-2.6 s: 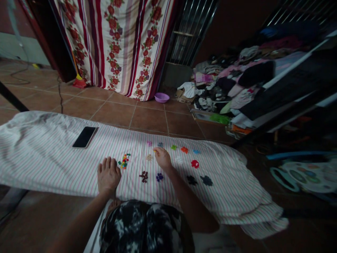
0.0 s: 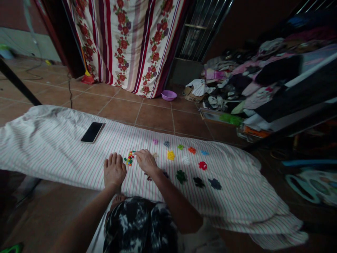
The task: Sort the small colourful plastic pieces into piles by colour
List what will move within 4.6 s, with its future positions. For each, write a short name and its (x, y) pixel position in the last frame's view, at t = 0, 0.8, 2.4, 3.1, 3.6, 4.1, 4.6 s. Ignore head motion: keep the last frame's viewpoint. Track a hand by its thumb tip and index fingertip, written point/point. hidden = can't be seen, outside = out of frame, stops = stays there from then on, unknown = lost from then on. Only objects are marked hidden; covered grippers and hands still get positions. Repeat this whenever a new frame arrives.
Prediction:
small yellow plastic piece: hidden (132, 153) hidden (176, 153) (175, 153) (175, 153) hidden

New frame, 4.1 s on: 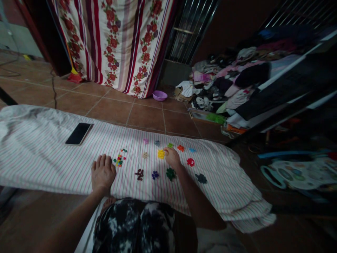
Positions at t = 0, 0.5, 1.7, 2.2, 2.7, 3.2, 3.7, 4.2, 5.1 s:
small red plastic piece: hidden hidden (118, 157) (133, 158) (164, 159) (194, 161) (194, 160) (195, 161) (197, 165)
right hand: (167, 153)/(162, 151) (155, 151)/(150, 149) (119, 157)/(119, 158) (135, 160)/(132, 159) (165, 161)/(162, 158) (194, 163)/(192, 160) (195, 161)/(192, 160) (196, 161)/(190, 161) (194, 158)/(190, 155)

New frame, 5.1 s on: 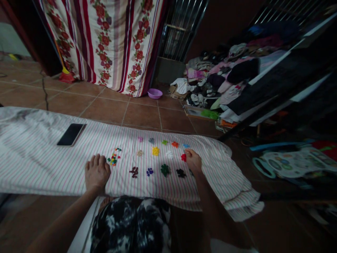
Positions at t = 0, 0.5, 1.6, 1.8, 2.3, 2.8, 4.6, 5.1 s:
small red plastic piece: hidden hidden (121, 156) (123, 155) (141, 151) (180, 152) hidden hidden
right hand: (187, 153)/(184, 151) (150, 152)/(146, 150) (121, 157)/(120, 158) (123, 156)/(122, 156) (141, 153)/(140, 151) (179, 154)/(177, 150) unknown

